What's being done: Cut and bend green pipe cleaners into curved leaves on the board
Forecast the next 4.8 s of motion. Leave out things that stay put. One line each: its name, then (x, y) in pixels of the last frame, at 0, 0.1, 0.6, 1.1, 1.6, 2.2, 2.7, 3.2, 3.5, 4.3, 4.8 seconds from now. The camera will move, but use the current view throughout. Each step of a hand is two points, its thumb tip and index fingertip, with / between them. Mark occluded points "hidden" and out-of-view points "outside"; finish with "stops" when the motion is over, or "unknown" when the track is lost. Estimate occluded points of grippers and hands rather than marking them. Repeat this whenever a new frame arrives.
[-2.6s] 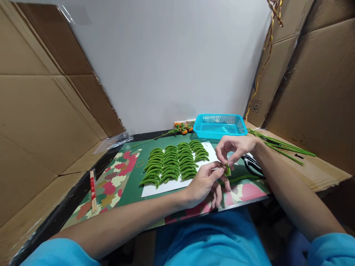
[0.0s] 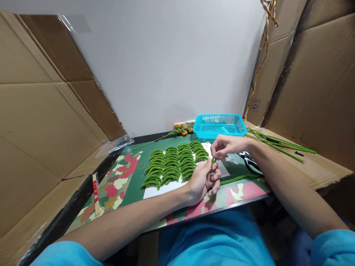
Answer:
short green pipe cleaner leaf: (214, 161) (214, 160) (214, 162) (215, 163) (220, 165) (222, 167) (222, 170) (222, 170) (223, 169) (223, 170) (220, 166)
left hand: (216, 155)/(214, 168) (216, 155)/(214, 169) (215, 155)/(213, 170) (216, 157)/(215, 172) (220, 161)/(220, 177) (232, 172)/(225, 182) (231, 170)/(222, 193) (230, 170)/(222, 193) (231, 170)/(222, 192) (230, 172)/(221, 194) (226, 168)/(226, 180)
right hand: (213, 158)/(218, 161) (213, 158)/(219, 161) (215, 160)/(219, 162) (217, 160)/(221, 163) (219, 162)/(224, 163) (220, 164)/(227, 164) (220, 169)/(229, 168) (220, 169)/(229, 167) (220, 169)/(228, 167) (221, 169)/(228, 168) (219, 165)/(226, 169)

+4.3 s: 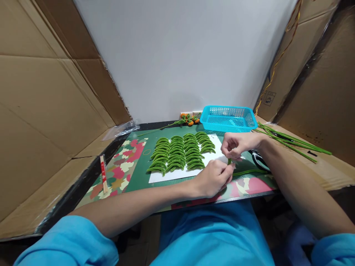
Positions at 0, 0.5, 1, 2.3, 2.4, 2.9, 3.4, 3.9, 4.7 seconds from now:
left hand: (236, 164)/(225, 185) (234, 159)/(231, 172) (232, 163)/(229, 176) (236, 162)/(229, 173) (237, 163)/(229, 174) (237, 164)/(232, 175) (236, 168)/(237, 174) (237, 166)/(234, 174) (234, 164)/(233, 170)
right hand: (228, 161)/(235, 160) (226, 156)/(233, 160) (239, 167)/(238, 162) (244, 161)/(245, 171) (247, 158)/(246, 168) (238, 166)/(241, 175) (237, 166)/(238, 169) (241, 168)/(241, 169) (235, 165)/(235, 168)

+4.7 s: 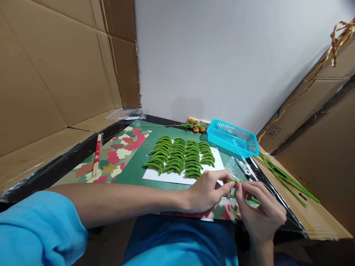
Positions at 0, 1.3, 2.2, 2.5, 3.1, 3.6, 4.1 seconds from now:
short green pipe cleaner leaf: (232, 183) (233, 179) (237, 183) (239, 183) (241, 181) (243, 183) (238, 178)
left hand: (238, 185)/(234, 190) (238, 179)/(231, 182) (242, 184)/(232, 187) (238, 189)/(233, 193) (252, 180)/(240, 189) (247, 190)/(234, 190) (241, 174)/(227, 182)
right hand: (237, 185)/(238, 189) (236, 187)/(238, 183) (241, 186)/(238, 186) (240, 183)/(239, 189) (245, 183)/(243, 186) (245, 183)/(242, 197) (243, 176)/(238, 184)

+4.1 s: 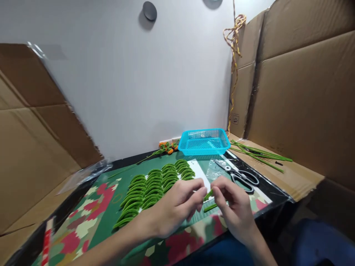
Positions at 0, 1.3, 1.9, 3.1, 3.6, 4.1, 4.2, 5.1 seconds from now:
left hand: (208, 191)/(200, 206) (211, 196)/(207, 207) (209, 199)/(200, 203) (208, 188)/(204, 198) (213, 192)/(205, 199) (209, 190)/(204, 195) (209, 190)/(203, 196) (212, 194)/(205, 202)
right hand: (213, 191)/(212, 202) (215, 195)/(211, 205) (205, 192)/(207, 206) (211, 192)/(208, 198) (212, 191)/(210, 198) (210, 189)/(211, 190) (210, 189)/(211, 190) (211, 194)/(205, 192)

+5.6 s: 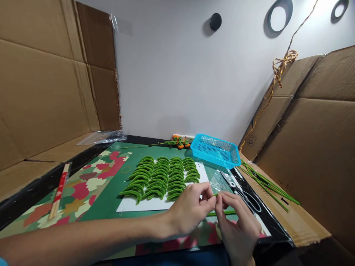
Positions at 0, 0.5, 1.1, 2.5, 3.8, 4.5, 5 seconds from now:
short green pipe cleaner leaf: (216, 195) (213, 203) (215, 208) hidden hidden hidden hidden
long green pipe cleaner: hidden hidden hidden (265, 186) (279, 180) (289, 166) (235, 209)
left hand: (219, 200)/(210, 205) (211, 210)/(208, 211) (207, 212)/(206, 212) (208, 200)/(207, 205) (213, 191)/(208, 197) (215, 189)/(217, 189) (228, 185)/(226, 185)
right hand: (220, 199)/(217, 199) (218, 202)/(217, 203) (287, 210)/(282, 210) (290, 211)/(292, 209) (308, 210)/(323, 222) (312, 215)/(338, 231) (288, 227)/(298, 230)

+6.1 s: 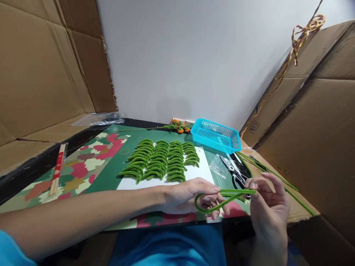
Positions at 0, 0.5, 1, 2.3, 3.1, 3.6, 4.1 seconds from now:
long green pipe cleaner: (199, 206) (203, 205) (203, 202) (199, 200) (199, 199) (198, 202) (209, 196)
left hand: (224, 189)/(206, 205) (220, 184)/(213, 202) (221, 188)/(218, 205) (217, 185)/(213, 197) (215, 190)/(205, 198) (220, 179)/(226, 196) (224, 183)/(209, 201)
right hand: (253, 187)/(263, 175) (240, 188)/(230, 174) (234, 180)/(226, 179) (234, 182)/(232, 180) (235, 178)/(232, 178) (232, 179)/(230, 181) (235, 180)/(232, 179)

